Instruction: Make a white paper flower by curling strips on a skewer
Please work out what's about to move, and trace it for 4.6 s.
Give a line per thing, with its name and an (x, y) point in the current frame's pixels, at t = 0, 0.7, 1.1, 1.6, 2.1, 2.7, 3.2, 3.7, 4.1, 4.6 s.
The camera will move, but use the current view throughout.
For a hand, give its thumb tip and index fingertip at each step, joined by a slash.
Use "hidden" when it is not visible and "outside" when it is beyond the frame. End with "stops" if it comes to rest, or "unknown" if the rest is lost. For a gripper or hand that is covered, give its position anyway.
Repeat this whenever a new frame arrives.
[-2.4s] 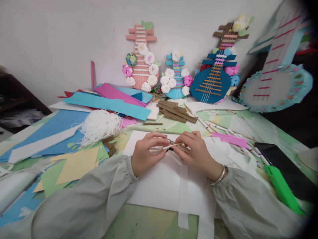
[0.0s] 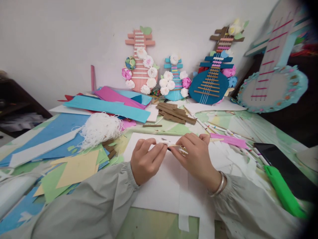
white paper flower: (167, 147) (167, 147) (167, 148) (165, 143) (164, 145) (162, 150) (163, 153) (163, 153) (164, 154) (164, 156)
left hand: (162, 150)/(169, 148) (163, 148)/(167, 145) (163, 148)/(165, 146) (165, 149)/(157, 128) (164, 145)/(166, 141) (167, 148)/(166, 143) (165, 149)/(166, 145) (167, 146)/(167, 145) (166, 147)/(164, 147) (161, 146)/(161, 149)
right hand: (172, 145)/(180, 149) (173, 149)/(180, 154) (170, 151)/(177, 156) (172, 147)/(179, 157) (170, 144)/(173, 159) (169, 147)/(174, 159) (171, 149)/(172, 157) (171, 148)/(172, 153) (172, 149)/(176, 154) (172, 153)/(175, 153)

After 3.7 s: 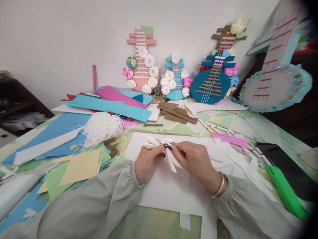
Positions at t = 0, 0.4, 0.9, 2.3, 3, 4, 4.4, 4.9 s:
white paper flower: (165, 152) (166, 153) (166, 154) (166, 158) (174, 147) (172, 149) (172, 148) (167, 144)
wooden skewer: (188, 151) (188, 150) (189, 149) hidden (163, 123) (161, 124) (157, 124) (144, 136)
left hand: (168, 145)/(169, 144) (168, 146)/(166, 146) (163, 145)/(163, 148) (163, 161)/(166, 163) (170, 149)/(168, 145) (168, 154)/(161, 150) (169, 154)/(164, 149) (167, 147)/(162, 146)
right hand: (173, 147)/(174, 152) (173, 148)/(177, 153) (173, 152)/(177, 152) (172, 157)/(173, 156) (167, 152)/(169, 147) (166, 156)/(166, 152) (167, 156)/(167, 151) (169, 151)/(171, 147)

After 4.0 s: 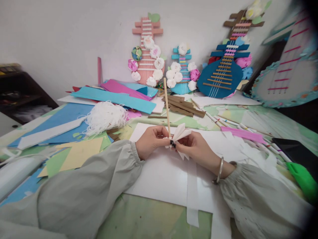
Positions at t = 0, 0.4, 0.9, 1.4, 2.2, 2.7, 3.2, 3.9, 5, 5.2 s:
white paper flower: (179, 138) (179, 137) (173, 133) (174, 133) (173, 134) (174, 134) (174, 134) (176, 134) (180, 129) (181, 130)
wooden skewer: (167, 111) (163, 111) (149, 124) (149, 125) (149, 124) (150, 125) (151, 124) (154, 122) hidden hidden
left hand: (175, 143)/(167, 140) (176, 143)/(170, 139) (173, 136)/(168, 136) (174, 136)/(170, 135) (174, 138)/(167, 136) (174, 138)/(170, 136) (175, 138)/(170, 137) (171, 127)/(169, 133) (162, 139)/(171, 130) (165, 143)/(175, 125)
right hand: (172, 145)/(172, 142) (173, 146)/(173, 141) (176, 140)/(178, 137) (179, 141)/(177, 135) (179, 141)/(175, 134) (179, 141)/(176, 134) (179, 142)/(175, 137) (178, 138)/(178, 138) (187, 131)/(187, 127) (187, 131)/(185, 125)

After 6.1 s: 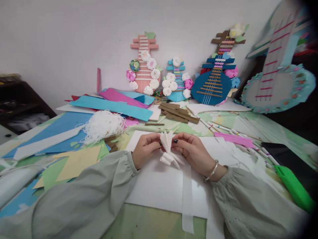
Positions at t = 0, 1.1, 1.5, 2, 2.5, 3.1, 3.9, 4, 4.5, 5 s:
white paper flower: (168, 151) (170, 154) (168, 154) (164, 152) (151, 136) (159, 138) (175, 146) (175, 147) (169, 155) (172, 155)
wooden skewer: hidden (159, 156) (165, 151) (165, 153) (174, 141) (196, 132) (192, 136) (190, 136) (185, 142) (182, 143)
left hand: (166, 145)/(170, 143) (165, 144)/(163, 136) (167, 150)/(164, 145) (158, 144)/(156, 141) (147, 132)/(147, 132) (162, 140)/(158, 134) (171, 151)/(163, 151) (171, 151)/(163, 151) (165, 136)/(161, 137) (172, 143)/(171, 136)
right hand: (174, 143)/(174, 140) (173, 143)/(173, 139) (176, 138)/(173, 140) (167, 156)/(157, 151) (182, 139)/(177, 141) (185, 134)/(185, 136) (178, 134)/(182, 141) (177, 136)/(183, 143) (173, 146)/(178, 150) (175, 144)/(179, 152)

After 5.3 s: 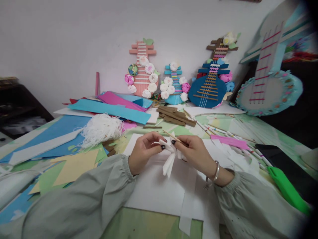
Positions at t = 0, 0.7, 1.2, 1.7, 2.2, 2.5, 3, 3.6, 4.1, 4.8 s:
white paper flower: (170, 157) (174, 157) (173, 158) (170, 163) (167, 162) stops
wooden skewer: (182, 143) (183, 145) (180, 147) (180, 147) (178, 146) (178, 146) (177, 149) (178, 146) stops
left hand: (166, 148)/(163, 144) (175, 165)/(174, 156) (168, 158)/(168, 163) (173, 152)/(168, 148) (170, 148)/(170, 146) (171, 149)/(170, 144) (170, 148)/(169, 146) (169, 147)/(165, 147) (172, 151)/(168, 148) (173, 151)/(169, 150)
right hand: (176, 143)/(182, 152) (177, 145)/(185, 154) (174, 146)/(183, 155) (174, 146)/(180, 155) (170, 148)/(172, 151) (168, 149)/(172, 147) (171, 146)/(173, 149) (172, 146)/(176, 148) (168, 148)/(175, 148) (173, 151)/(174, 149)

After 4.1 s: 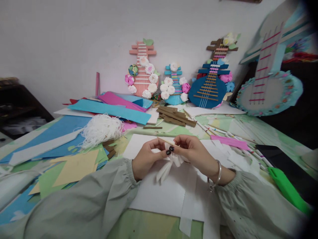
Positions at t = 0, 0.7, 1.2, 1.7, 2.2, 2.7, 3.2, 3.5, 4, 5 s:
wooden skewer: (178, 147) (178, 147) (179, 148) (179, 146) (181, 145) (179, 146) (188, 145) stops
right hand: (168, 149)/(175, 149) (173, 151)/(175, 150) (168, 153)/(177, 151) (171, 150)/(174, 150) (172, 151)/(173, 149) (172, 153)/(171, 150) (178, 145)/(173, 148) (179, 146)/(171, 146) (179, 146)/(165, 143) (173, 146)/(180, 154)

